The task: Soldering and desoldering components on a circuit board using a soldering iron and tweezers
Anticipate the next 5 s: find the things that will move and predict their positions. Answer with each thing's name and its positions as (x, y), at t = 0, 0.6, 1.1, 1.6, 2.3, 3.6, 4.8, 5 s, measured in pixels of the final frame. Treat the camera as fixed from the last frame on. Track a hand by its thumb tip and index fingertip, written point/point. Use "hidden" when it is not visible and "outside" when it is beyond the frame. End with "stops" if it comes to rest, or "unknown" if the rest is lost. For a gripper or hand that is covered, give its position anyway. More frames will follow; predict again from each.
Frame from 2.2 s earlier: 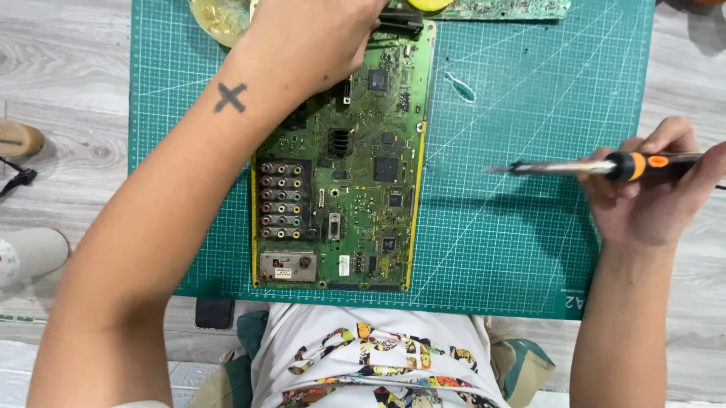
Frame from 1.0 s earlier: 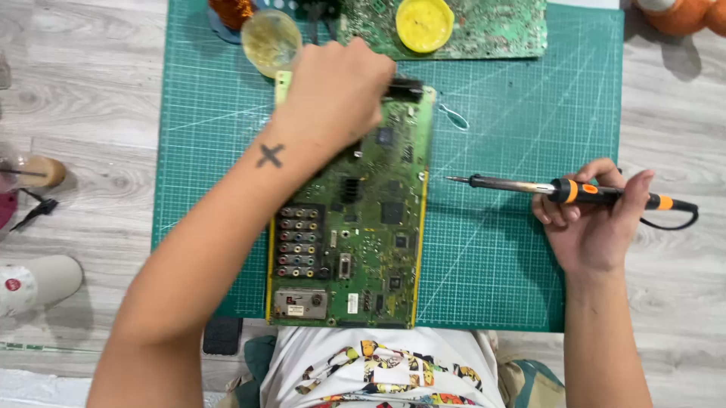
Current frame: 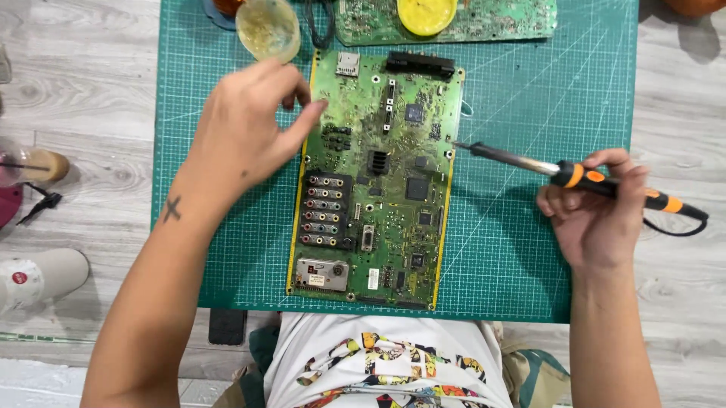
black and orange soldering iron: (575, 176) (576, 231) (579, 226) (582, 257) (565, 250) (556, 233) (537, 181) (533, 176)
metal tweezers: hidden (340, 306) (376, 288) (356, 253) (390, 234) stops
left hand: (323, 104)/(302, 105) (359, 327)/(341, 291) (384, 283)/(379, 277) (375, 263)/(372, 241) (389, 231)/(400, 225) stops
right hand: (642, 174)/(592, 171) (602, 227)/(587, 224) (603, 241)/(593, 223) (593, 235)/(595, 250) (571, 227)/(571, 242) (565, 211)/(566, 222) (517, 165)/(529, 179) (512, 162)/(525, 176)

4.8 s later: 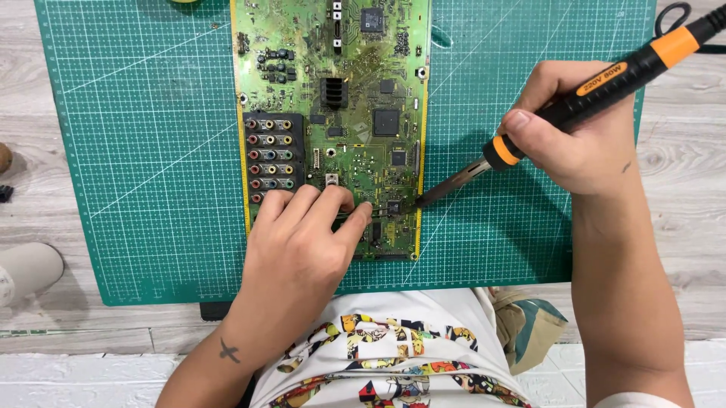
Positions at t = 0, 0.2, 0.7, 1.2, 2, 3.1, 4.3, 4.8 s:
black and orange soldering iron: (533, 133) (529, 127) (521, 109) (511, 107) (475, 92) (465, 83) (530, 106) (559, 213)
right hand: (508, 114)/(523, 130) (501, 110)/(518, 127) (492, 91)/(515, 114) (478, 88)/(507, 110) (441, 79)/(470, 93) (427, 70)/(458, 82) (495, 81)/(522, 108) (568, 185)/(556, 196)

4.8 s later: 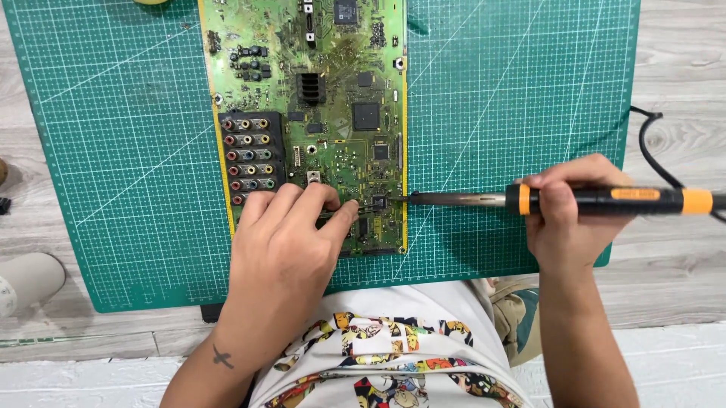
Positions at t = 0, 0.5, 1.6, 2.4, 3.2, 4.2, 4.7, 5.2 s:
black and orange soldering iron: (544, 201) (540, 222) (540, 222) (539, 225) (541, 223) (539, 234) stops
right hand: (552, 171)/(542, 183) (552, 210)/(545, 210) (589, 217)/(560, 214) (587, 221)/(561, 218) (589, 217)/(563, 218) (578, 225)/(565, 230) (585, 225)/(567, 227) (583, 222)/(567, 222)

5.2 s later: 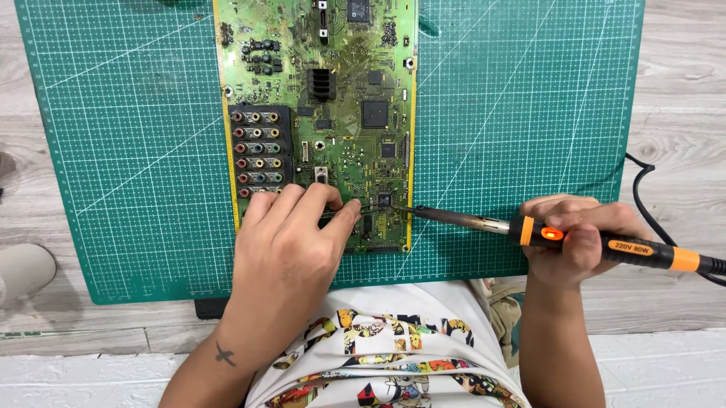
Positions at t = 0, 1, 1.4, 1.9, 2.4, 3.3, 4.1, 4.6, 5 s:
green circuit board with yellow edges: (320, 101) (320, 101) (320, 101) (320, 101) (320, 101) (316, 111) (317, 129) (276, 148) (272, 183)
black and orange soldering iron: (543, 233) (547, 221) (546, 224) (545, 223) (569, 203) (589, 183) (584, 185) (578, 169) (588, 108)
metal tweezers: (337, 213) (338, 213) (338, 213) (337, 214) (322, 227) (236, 214) (229, 217) (132, 199) (131, 150)
left hand: (342, 208)/(354, 204) (339, 210)/(354, 203) (336, 209)/(354, 202) (335, 210)/(351, 206) (341, 230)/(334, 211) (303, 241)/(237, 234) (286, 254)/(225, 226) (190, 256)/(152, 204) (153, 221)/(170, 121)
right hand: (588, 224)/(571, 223) (588, 205)/(571, 215) (588, 210)/(569, 217) (591, 207)/(569, 216) (625, 180)/(593, 194) (664, 169)/(615, 179) (654, 170)/(612, 180) (646, 154)/(610, 162) (671, 84)/(629, 93)

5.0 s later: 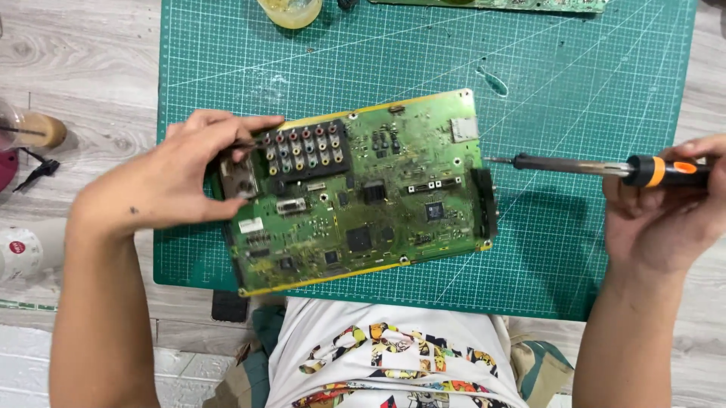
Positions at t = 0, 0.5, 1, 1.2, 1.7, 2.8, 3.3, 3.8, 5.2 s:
green circuit board with yellow edges: (357, 193) (363, 161) stops
black and orange soldering iron: (647, 171) (622, 195) (593, 178) (587, 176) (577, 167) (575, 165) (574, 165) (575, 166) (579, 178)
metal tweezers: (244, 145) (230, 70) (379, 211) (393, 208) stops
left hand: (245, 210)/(280, 127) (257, 130)/(228, 96) (390, 215)/(387, 198) (403, 209)/(404, 198) (407, 209)/(408, 204) (401, 210)/(408, 205) (400, 208)/(407, 206) (399, 206)/(406, 205) (395, 204)/(406, 206)
right hand: (725, 161)/(684, 163) (666, 185)/(646, 190) (629, 151)/(609, 166) (620, 150)/(601, 166) (606, 137)/(589, 161) (598, 133)/(585, 157) (598, 136)/(586, 158) (599, 137)/(589, 159) (605, 157)/(589, 171)

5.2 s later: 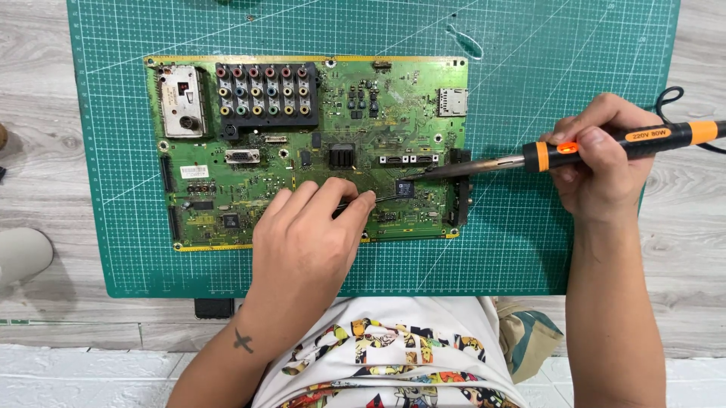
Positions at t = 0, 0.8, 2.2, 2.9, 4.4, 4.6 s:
black and orange soldering iron: (558, 153) (551, 151) (555, 155) (555, 165) (564, 163) (569, 164)
right hand: (586, 127)/(569, 144) (572, 135)/(554, 140) (579, 143)/(564, 146) (581, 151)/(564, 148) (594, 148)/(578, 149) (601, 152)/(586, 152)

